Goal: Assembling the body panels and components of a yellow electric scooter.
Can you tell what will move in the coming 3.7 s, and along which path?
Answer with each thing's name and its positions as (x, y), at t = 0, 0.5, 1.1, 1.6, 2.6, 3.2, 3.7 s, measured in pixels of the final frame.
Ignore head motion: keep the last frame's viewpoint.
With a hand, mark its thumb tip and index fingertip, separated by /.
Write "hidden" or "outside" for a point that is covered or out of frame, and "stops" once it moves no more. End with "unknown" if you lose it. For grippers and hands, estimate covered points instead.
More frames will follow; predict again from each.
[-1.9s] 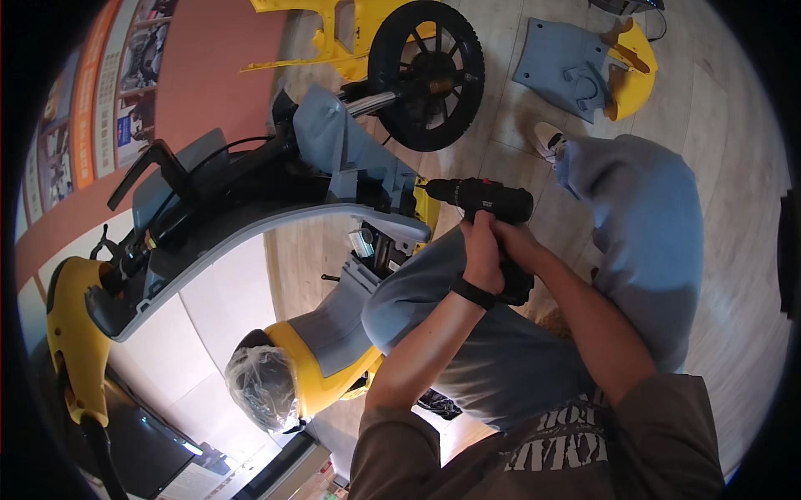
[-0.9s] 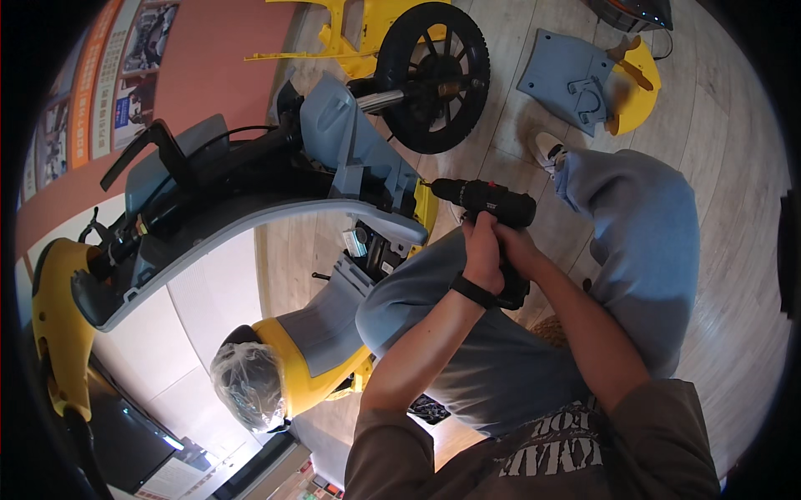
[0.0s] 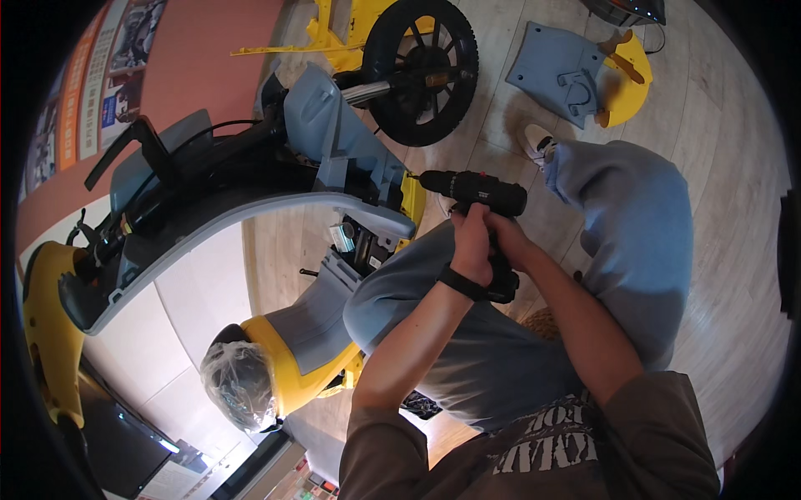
black cordless drill: (486, 203) (487, 202) (487, 201) (489, 196) (490, 195) (493, 202) (507, 193)
left hand: (481, 203)/(479, 208) (482, 202)/(480, 208) (486, 203)/(482, 205) (494, 198)/(484, 198) (492, 199)/(487, 201) (404, 179)/(416, 170) (411, 171)/(416, 168)
right hand: (480, 212)/(472, 219) (480, 213)/(472, 219) (481, 207)/(475, 215) (480, 206)/(476, 214) (482, 204)/(476, 213) (484, 214)/(472, 214) (501, 205)/(488, 205)

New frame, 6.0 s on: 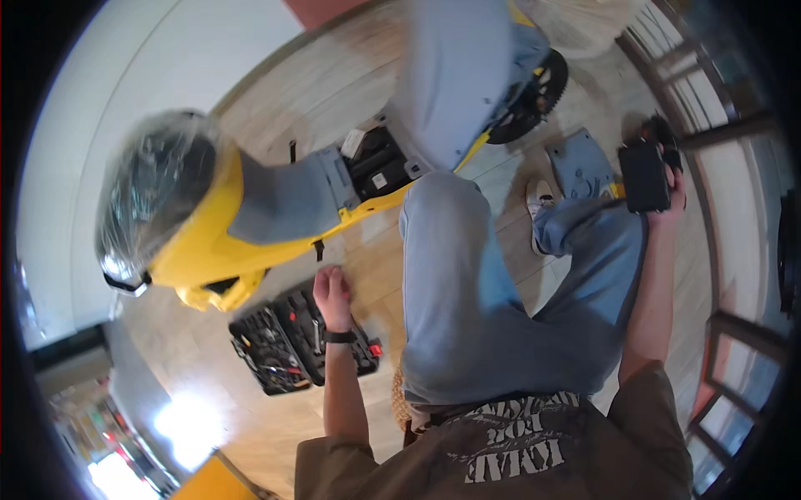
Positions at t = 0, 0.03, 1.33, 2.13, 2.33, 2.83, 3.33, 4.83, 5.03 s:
black cordless drill: (655, 166) (657, 167) (696, 183) (689, 175) (682, 169) (662, 179) (683, 170) (553, 282) (542, 280)
left hand: (338, 271)/(339, 271) (342, 254)/(343, 253) (463, 136)/(428, 87) (410, 194)/(412, 197) (416, 221)/(412, 219) (442, 188)/(419, 183) (453, 174)/(419, 181) (361, 147)/(368, 158) (372, 142)/(378, 155)
right hand: (683, 175)/(673, 157) (677, 171)/(663, 147) (676, 180)/(655, 162) (672, 173)/(650, 155) (673, 172)/(653, 154) (680, 187)/(658, 172) (704, 176)/(688, 153) (541, 293)/(563, 286) (527, 288)/(551, 284)

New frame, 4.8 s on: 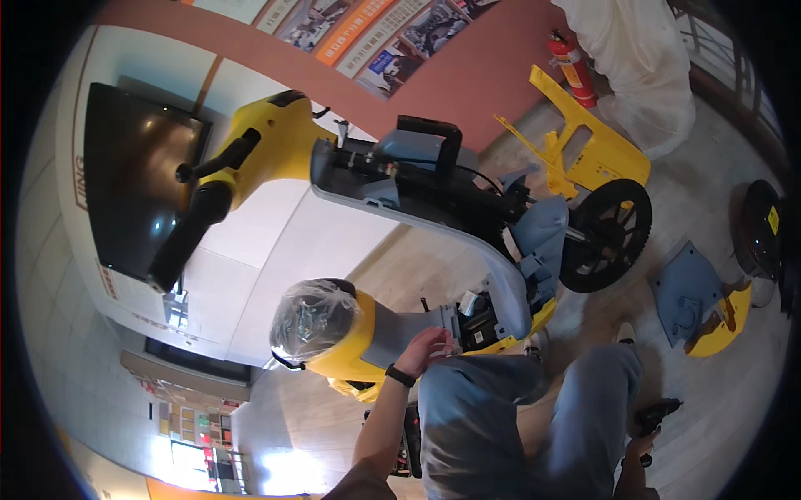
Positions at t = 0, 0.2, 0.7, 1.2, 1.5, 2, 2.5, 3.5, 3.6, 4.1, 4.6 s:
black cordless drill: (650, 422) (640, 420) (659, 404) (650, 402) (641, 400) stops
long curved gray leg-shield panel: (444, 234) (444, 234) (444, 234) (454, 236) (448, 230) (417, 226) (409, 225) (367, 245) (370, 264) (380, 263) (362, 267)
left hand: (438, 328)/(448, 333) (450, 322)/(458, 329) (491, 292)/(492, 302) (505, 282)/(521, 293) (483, 270)/(494, 284) (399, 183)/(421, 182) (337, 162)/(357, 148) (397, 186)/(408, 175) (391, 187)/(404, 170) (409, 181)/(390, 164) (404, 190)/(384, 172)
right hand: (641, 432)/(663, 424) (629, 428)/(654, 422) (666, 383)/(675, 378) (492, 257)/(512, 237) (485, 255)/(510, 258) (466, 256)/(489, 261) (467, 257)/(487, 261) (486, 244)/(507, 245) (494, 243)/(511, 243) (503, 237)/(517, 234) (501, 243)/(521, 247)

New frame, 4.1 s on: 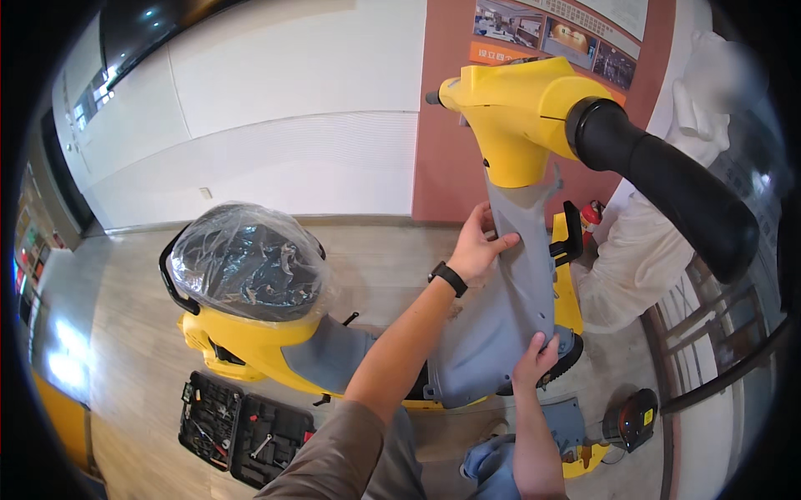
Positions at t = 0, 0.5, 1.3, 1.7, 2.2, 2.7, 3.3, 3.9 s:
long curved gray leg-shield panel: (507, 306) (520, 309) (560, 291) (540, 287) (525, 286) (517, 340) (471, 316) (501, 288)
left hand: (517, 238)/(501, 204) (510, 242)/(492, 206) (480, 166)/(503, 169) (480, 168)/(495, 157) (480, 166)/(501, 159) (477, 181)/(481, 162) (502, 190)/(496, 167) (508, 327)/(496, 311)
right hand: (540, 333)/(538, 334) (533, 336)/(534, 345) (522, 329)/(540, 315) (522, 324)/(533, 311) (522, 319)/(544, 305) (472, 227)/(491, 230) (501, 218)/(524, 213) (535, 340)/(563, 328)

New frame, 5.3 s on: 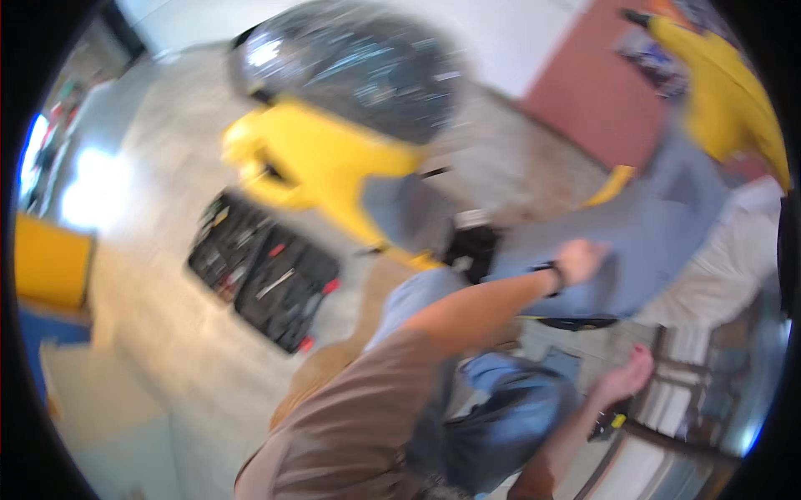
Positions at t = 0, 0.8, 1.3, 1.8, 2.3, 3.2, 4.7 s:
left hand: (604, 247)/(589, 264) (379, 350)/(373, 349) (300, 406)/(281, 405) (296, 386)/(285, 390) (317, 385)/(317, 391) (260, 277)/(252, 271) (257, 247)/(255, 246)
right hand: (642, 356)/(634, 350) (540, 323)/(548, 338) (514, 305)/(524, 315) (522, 279)/(536, 288) (493, 298)/(511, 315) (398, 288)/(396, 278) (392, 286)/(382, 278)

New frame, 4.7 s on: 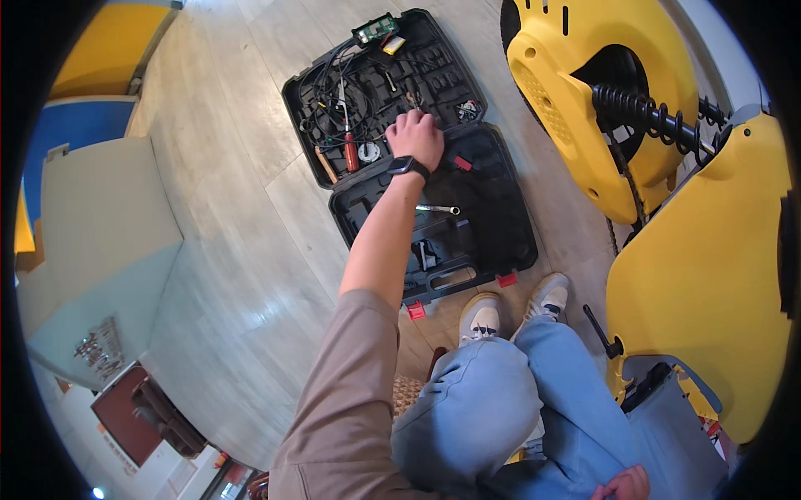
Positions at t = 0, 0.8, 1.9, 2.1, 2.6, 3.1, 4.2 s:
metal double-ended screwdriver bit: hidden hidden hidden hidden (415, 97) (459, 380) outside
left hand: (434, 129)/(432, 124) (390, 99)/(396, 87) (398, 83)/(385, 68) (396, 80)/(384, 69) (390, 96)/(391, 91) (408, 340)/(409, 335) outside
right hand: (605, 489)/(611, 494) (611, 487)/(619, 483) (620, 480)/(628, 475) (624, 477)/(631, 469) (617, 486)/(624, 480) (572, 491)/(583, 489) (575, 489)/(588, 480)

